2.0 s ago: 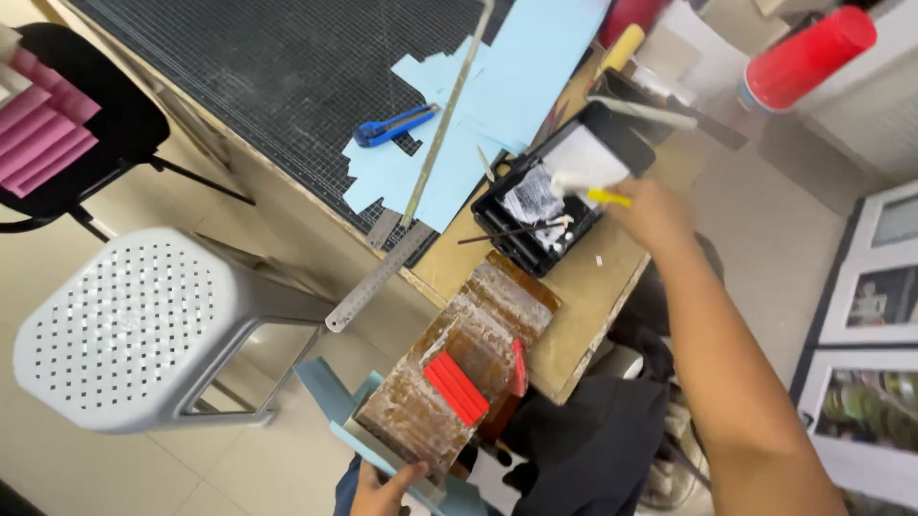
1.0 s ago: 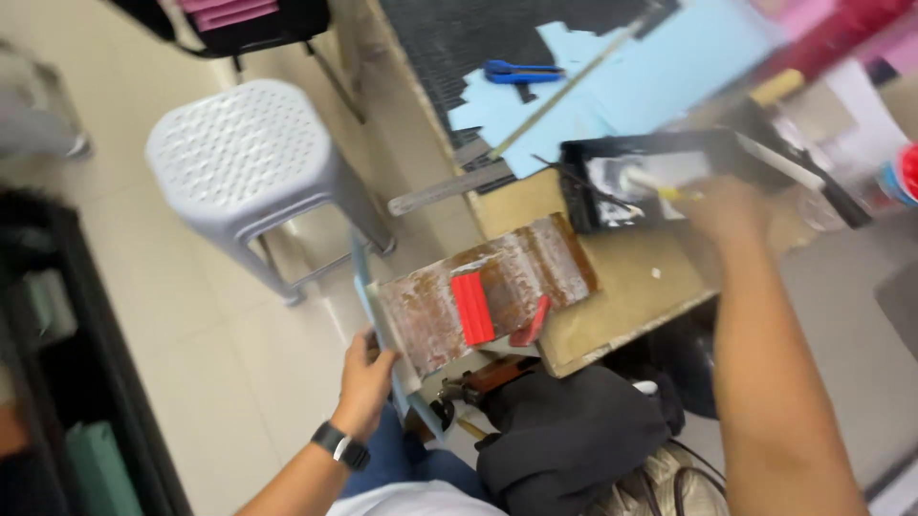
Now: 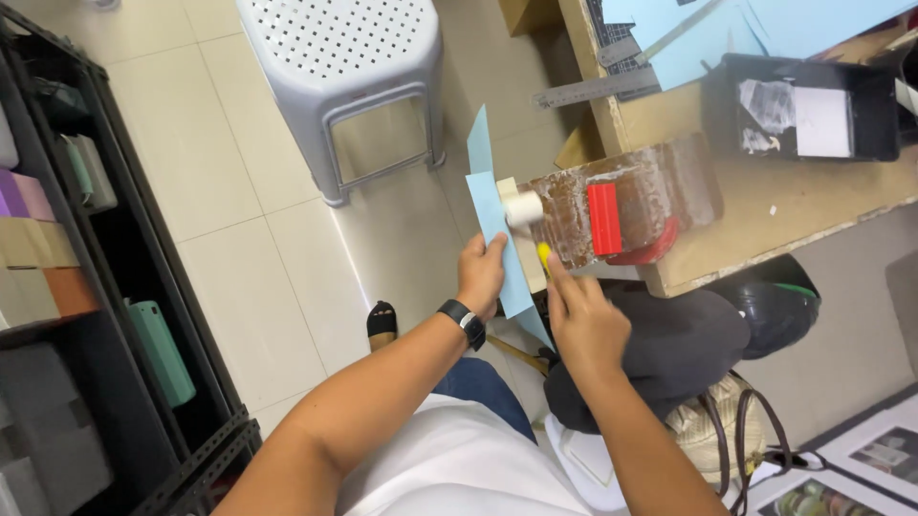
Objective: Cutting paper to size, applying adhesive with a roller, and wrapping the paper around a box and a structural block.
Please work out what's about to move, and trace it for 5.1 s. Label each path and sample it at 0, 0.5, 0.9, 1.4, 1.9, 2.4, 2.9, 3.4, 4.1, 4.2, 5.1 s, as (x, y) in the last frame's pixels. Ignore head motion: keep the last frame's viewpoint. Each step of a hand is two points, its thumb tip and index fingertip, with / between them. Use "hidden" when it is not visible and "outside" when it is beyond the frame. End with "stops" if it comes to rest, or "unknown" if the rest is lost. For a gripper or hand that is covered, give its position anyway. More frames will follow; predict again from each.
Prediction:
yellow-handled glue roller: (541, 245) (513, 216) (525, 211) (505, 237) (521, 269) (548, 335) (549, 335) (545, 335) (545, 175) (638, 154) (847, 8)
box covered in light blue paper: (505, 245) (503, 243) (503, 241) (498, 240) (500, 244) (500, 243) (497, 241) (497, 242) (499, 239) (501, 240) (523, 217)
left hand: (504, 231)/(505, 234) (503, 230)/(505, 236) (502, 231)/(504, 238) (501, 229)/(505, 233) (493, 234)/(500, 239) (494, 229)/(500, 235) (492, 228)/(498, 232) (492, 228)/(498, 233) (498, 226)/(501, 233) (498, 232)/(500, 237) (502, 264)/(506, 237)
right hand: (552, 284)/(548, 260) (536, 253)/(534, 227) (548, 248)/(547, 219) (533, 274)/(531, 249) (544, 300)/(541, 277) (567, 372)/(564, 347) (568, 369)/(563, 346) (567, 372)/(566, 354) (557, 227)/(566, 200) (639, 208)/(657, 176) (595, 201)/(618, 192)

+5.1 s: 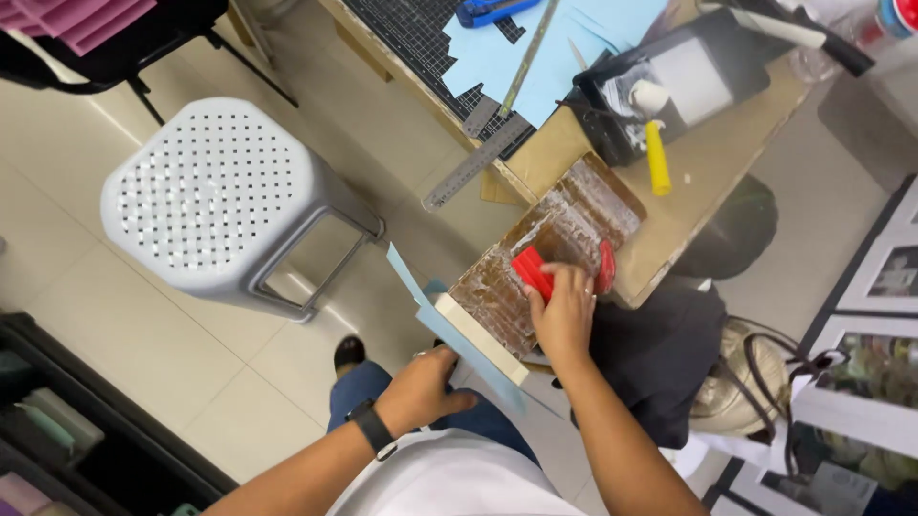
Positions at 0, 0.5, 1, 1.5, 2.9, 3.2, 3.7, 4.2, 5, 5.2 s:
red plastic squeegee: (535, 274) (511, 389) (440, 369) (456, 364) (472, 335) (476, 335) (528, 372) (477, 335) (512, 377) (515, 362)
box covered in light blue paper: (470, 343) (454, 321) (487, 335) (485, 328) (485, 329) (484, 327) (478, 328) (480, 326) (474, 324) (472, 325)
left hand: (472, 404)/(465, 368) (465, 338)/(485, 314) (488, 336)/(491, 322) (484, 318)/(499, 302) (451, 329)/(490, 306) (449, 324)/(489, 301) (445, 322)/(486, 295) (445, 317)/(486, 296) (460, 341)/(505, 330) (459, 339)/(505, 328)
right hand: (528, 287)/(544, 271) (528, 368)/(516, 355) (454, 339)/(450, 339) (491, 338)/(449, 337) (458, 344)/(490, 334) (460, 344)/(493, 332) (513, 382)/(547, 368) (464, 346)/(491, 331) (512, 388)/(518, 377) (514, 370)/(520, 360)

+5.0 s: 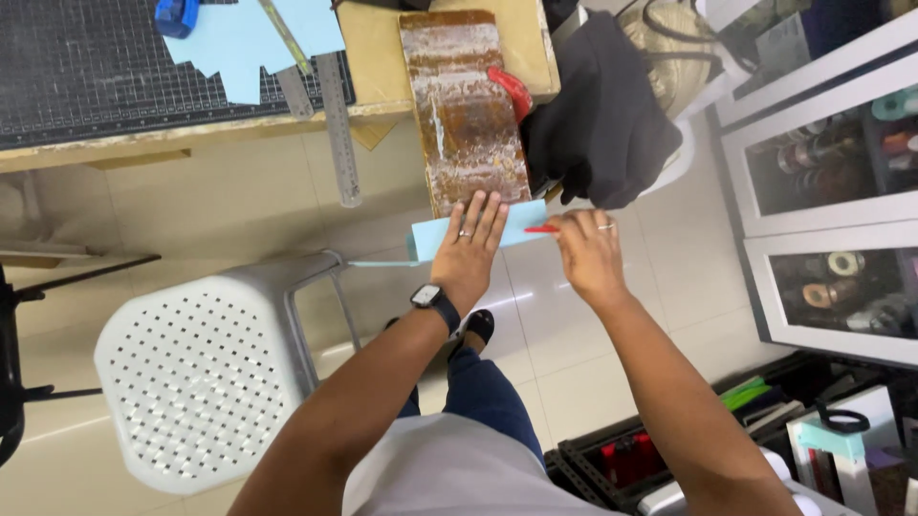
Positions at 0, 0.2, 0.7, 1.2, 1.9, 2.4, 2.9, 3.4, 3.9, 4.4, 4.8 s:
red plastic squeegee: (544, 229) (534, 218) (535, 226) (525, 214) (515, 217) (484, 227) (493, 244) (455, 243) (451, 252) (437, 244) (439, 245)
left hand: (487, 251)/(504, 208) (485, 251)/(503, 207) (489, 251)/(502, 205) (491, 253)/(493, 204) (488, 244)/(495, 211) (469, 256)/(460, 227) (468, 265)/(402, 199) (459, 266)/(396, 200) (455, 265)/(394, 202) stops
right hand: (553, 236)/(548, 225) (541, 224)/(536, 213) (544, 231)/(539, 222) (535, 217)/(529, 207) (527, 222)/(519, 212) (496, 231)/(495, 227) (503, 246)/(498, 239) (470, 242)/(459, 239) (467, 249)/(457, 247) (452, 240)/(440, 235) (456, 244)/(446, 240)

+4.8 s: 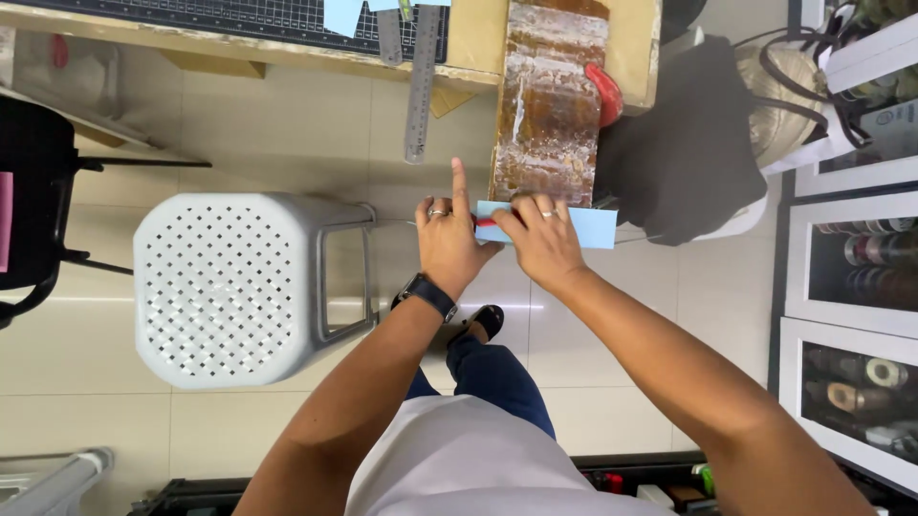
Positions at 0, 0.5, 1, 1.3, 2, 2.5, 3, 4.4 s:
red plastic squeegee: (489, 222) (547, 216) (493, 213) (536, 216) (499, 222) (598, 230) (498, 220) (500, 238)
right hand: (506, 226)/(498, 219) (558, 224)/(557, 214) (506, 222)/(506, 214) (549, 226)/(551, 219) (503, 241)/(519, 202) (591, 250)/(620, 222) (500, 242)/(512, 211) (516, 235)/(509, 231)

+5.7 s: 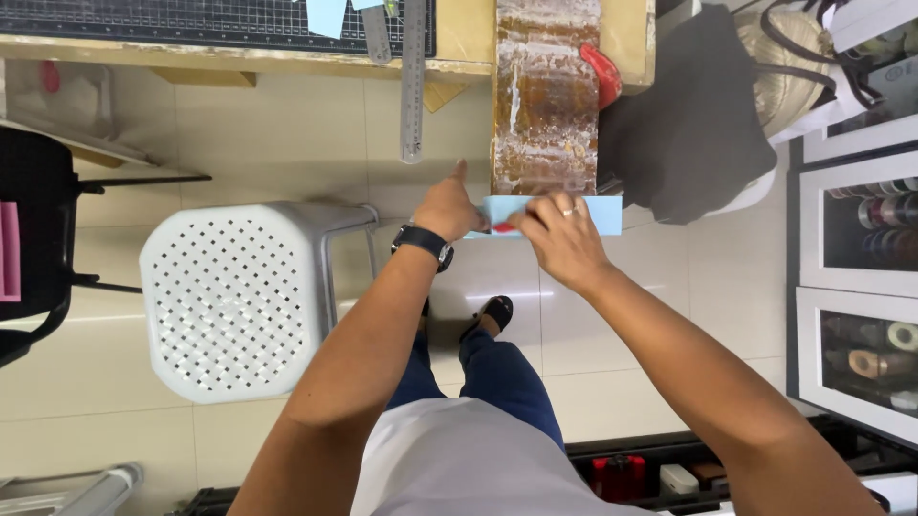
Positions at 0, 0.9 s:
red plastic squeegee: (508, 226) (510, 206)
right hand: (523, 227)/(515, 223) (527, 208)/(517, 196)

